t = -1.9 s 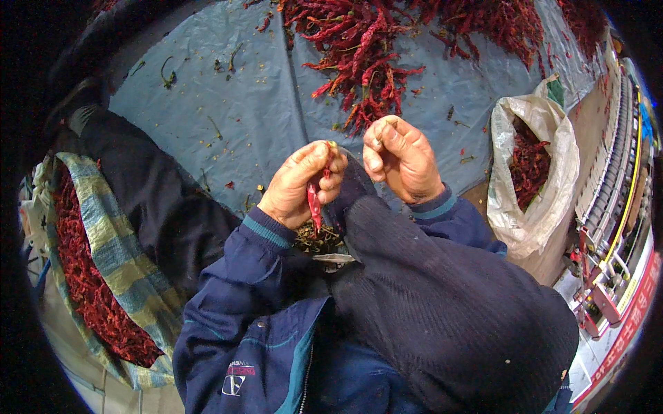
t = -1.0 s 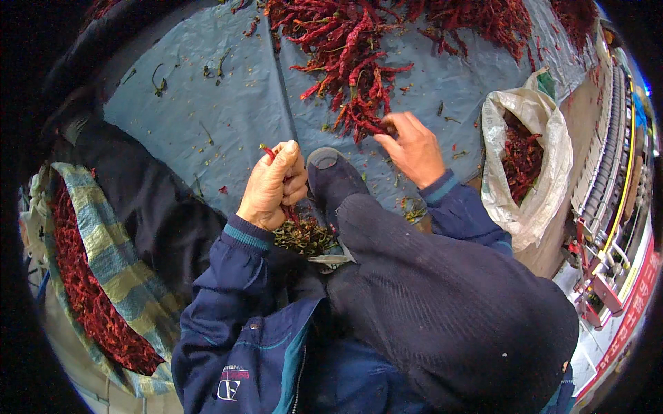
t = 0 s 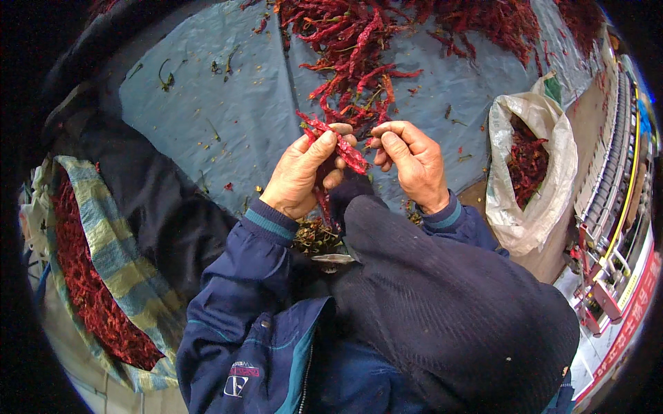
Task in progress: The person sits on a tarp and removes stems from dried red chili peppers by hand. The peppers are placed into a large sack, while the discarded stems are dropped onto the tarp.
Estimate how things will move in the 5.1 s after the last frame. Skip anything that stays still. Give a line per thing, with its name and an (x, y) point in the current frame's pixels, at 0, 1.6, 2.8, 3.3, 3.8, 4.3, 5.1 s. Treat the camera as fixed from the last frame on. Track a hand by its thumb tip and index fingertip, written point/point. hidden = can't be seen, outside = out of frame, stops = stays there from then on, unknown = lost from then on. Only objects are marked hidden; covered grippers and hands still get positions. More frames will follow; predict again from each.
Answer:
bunch of dried red chilies: (323, 166) (284, 176) (314, 160) (296, 163) (299, 174) (306, 166) (303, 171)
thin curved red chili: hidden hidden (338, 128) (338, 144) (326, 162) (338, 165) hidden
left hand: (328, 128)/(346, 128) (283, 153)/(287, 148) (337, 147)/(338, 146) (314, 153)/(312, 156) (317, 150)/(322, 150) (331, 165)/(336, 158) (313, 141)/(316, 150)
right hand: (387, 135)/(376, 133) (379, 132)/(379, 128) (347, 145)/(347, 139) (362, 144)/(355, 143) (343, 188)/(341, 179) (346, 145)/(341, 144) (348, 165)/(354, 161)

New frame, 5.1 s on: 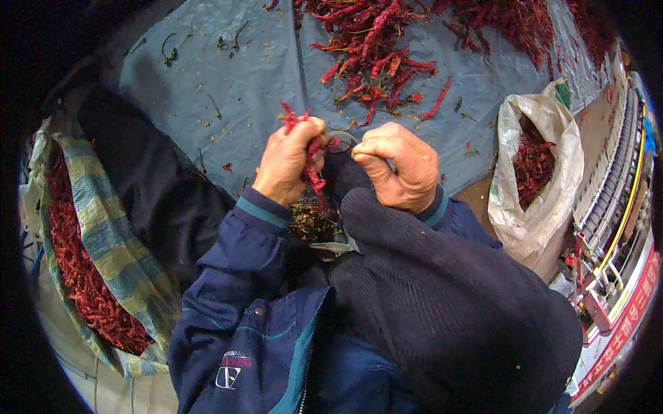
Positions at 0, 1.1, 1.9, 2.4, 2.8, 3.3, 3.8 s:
bunch of dried red chilies: (308, 153) (290, 142) (324, 124) (322, 131) (318, 144) (310, 129) (320, 144)
faded orange chili: hidden (353, 110) (330, 104) (313, 101) (311, 108) (310, 105) (303, 115)
left hand: (320, 123)/(322, 132) (318, 128)/(316, 129) (344, 123)/(348, 115) (343, 130)/(343, 129) (348, 142)/(351, 144) (334, 124)/(335, 128) (344, 141)/(345, 136)
right hand: (356, 149)/(363, 146) (375, 100)/(387, 115) (363, 115)/(356, 107) (358, 124)/(351, 120) (365, 131)/(357, 135) (354, 141)/(361, 131) (354, 131)/(356, 129)

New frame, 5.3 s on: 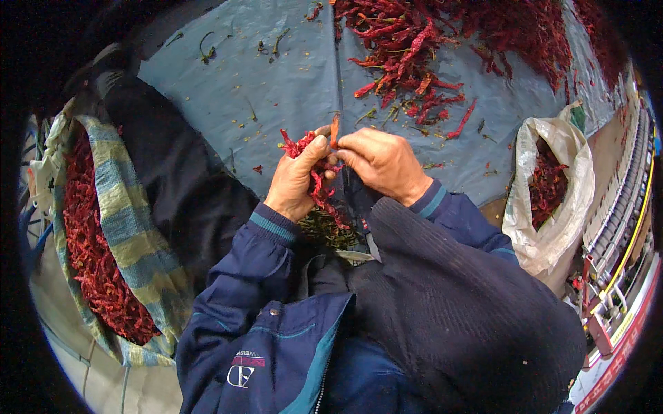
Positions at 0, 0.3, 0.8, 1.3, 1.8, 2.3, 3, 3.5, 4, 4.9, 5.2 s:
bunch of dried red chilies: (311, 166) (310, 169) (322, 168) (332, 165) (320, 168) (324, 169) (379, 161) (290, 160) (269, 196) (312, 175) (315, 199)
faded orange chili: (335, 135) (334, 145) (356, 162) (365, 163) hidden hidden hidden hidden hidden hidden hidden
left hand: (322, 137)/(332, 132) (328, 149)/(332, 143) (350, 171)/(351, 163) (360, 170)/(360, 163) (345, 169)/(345, 164) (354, 168)/(353, 162) (407, 164)/(403, 156) (302, 123)/(310, 128) (269, 156)/(272, 169) (340, 168)/(341, 170) (339, 181)/(343, 188)
right hand: (344, 152)/(346, 145) (341, 173)/(347, 165) (368, 135)/(364, 139) (378, 152)/(375, 157) (539, 201)/(533, 195) (459, 138)/(460, 127) (415, 150)/(409, 152) (423, 141)/(417, 149) (343, 176)/(343, 167) (351, 173)/(349, 166) (360, 189)/(359, 194)

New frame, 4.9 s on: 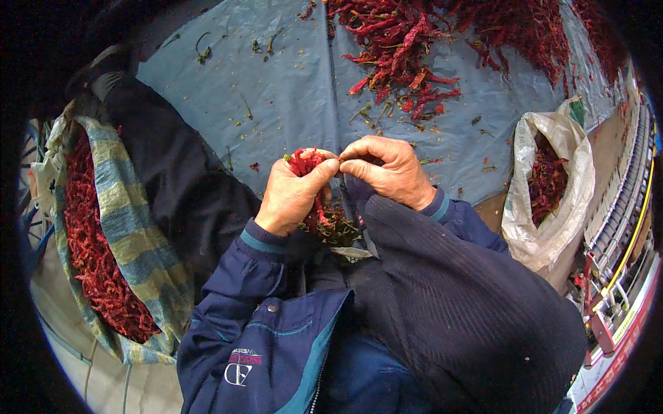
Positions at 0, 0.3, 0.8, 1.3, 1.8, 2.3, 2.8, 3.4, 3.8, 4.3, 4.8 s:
bunch of dried red chilies: (308, 171) (310, 194) (322, 181) (320, 174) (312, 181) (317, 176) (324, 173) (347, 168) (352, 167) (335, 171) (365, 166)
wrinkled dark red chili: hidden hidden hidden hidden hidden hidden (419, 128) (439, 142) (439, 142) (437, 143) (444, 142)
left hand: (335, 163)/(336, 165) (334, 176)/(338, 183) (347, 172)/(349, 174) (347, 169)/(347, 170) (334, 170)/(333, 172) (340, 168)/(338, 171) (351, 167)/(350, 169) (368, 149)/(374, 156) (369, 154)/(375, 155) (356, 160)/(352, 157) (391, 160)/(389, 160)
right hand: (346, 168)/(345, 161) (355, 184)/(355, 189) (366, 171)/(363, 165) (538, 181)/(531, 175) (444, 122)/(447, 114) (418, 118)/(424, 109) (439, 134)/(426, 132) (399, 179)/(392, 179) (555, 200)/(543, 191) (447, 160)/(451, 155) (449, 157)/(438, 155)

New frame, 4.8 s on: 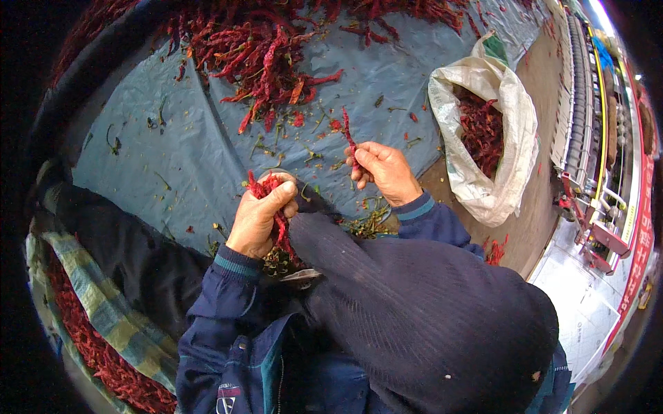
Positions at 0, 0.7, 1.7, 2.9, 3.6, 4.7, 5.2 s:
bunch of dried red chilies: (270, 199) (269, 197) (277, 186) (260, 194) (148, 269) hidden hidden
wrinkled dark red chili: (349, 138) (275, 175) hidden hidden hidden hidden hidden
short red chili with stem: (297, 119) (297, 119) (297, 119) (297, 135) hidden hidden (283, 160)
left hand: (290, 183)/(292, 182) (284, 179)/(288, 186) (299, 178)/(299, 185) (274, 177)/(276, 174) (144, 248)/(141, 234) (173, 245)/(181, 247) (254, 181)/(260, 177)
right hand: (357, 151)/(347, 154) (339, 126)/(344, 119) (300, 168)/(305, 166) (303, 137)/(303, 130) (277, 188)/(272, 182) (296, 142)/(300, 136) (281, 149)/(282, 153)

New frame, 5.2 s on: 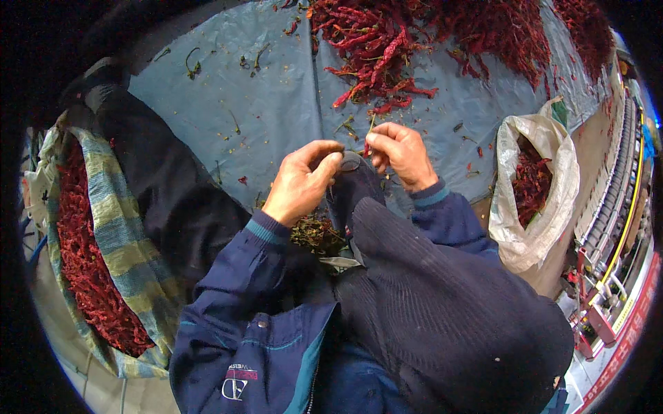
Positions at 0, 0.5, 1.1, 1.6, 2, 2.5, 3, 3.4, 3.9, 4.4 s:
short red chili with stem: (368, 147) (358, 160) (366, 156) hidden hidden hidden hidden hidden hidden hidden
bright red chili: (344, 98) (344, 98) (344, 98) (344, 98) (348, 97) (329, 101) (329, 144) hidden hidden hidden
left hand: (339, 155)/(342, 154) (356, 166)/(356, 161) (362, 152)/(364, 154) (327, 166)/(338, 166) (327, 170)/(334, 170) (329, 154)/(336, 157) (325, 134)/(332, 130) (339, 150)/(341, 149) (324, 148)/(335, 147) (317, 155)/(319, 160)
right hand: (370, 136)/(366, 141) (364, 149)/(360, 155) (372, 149)/(373, 151) (392, 166)/(397, 170) (346, 104)/(349, 97) (337, 105)/(350, 100) (334, 148)/(338, 144) (337, 142)/(339, 143) (353, 145)/(346, 155) (364, 80)/(371, 75)

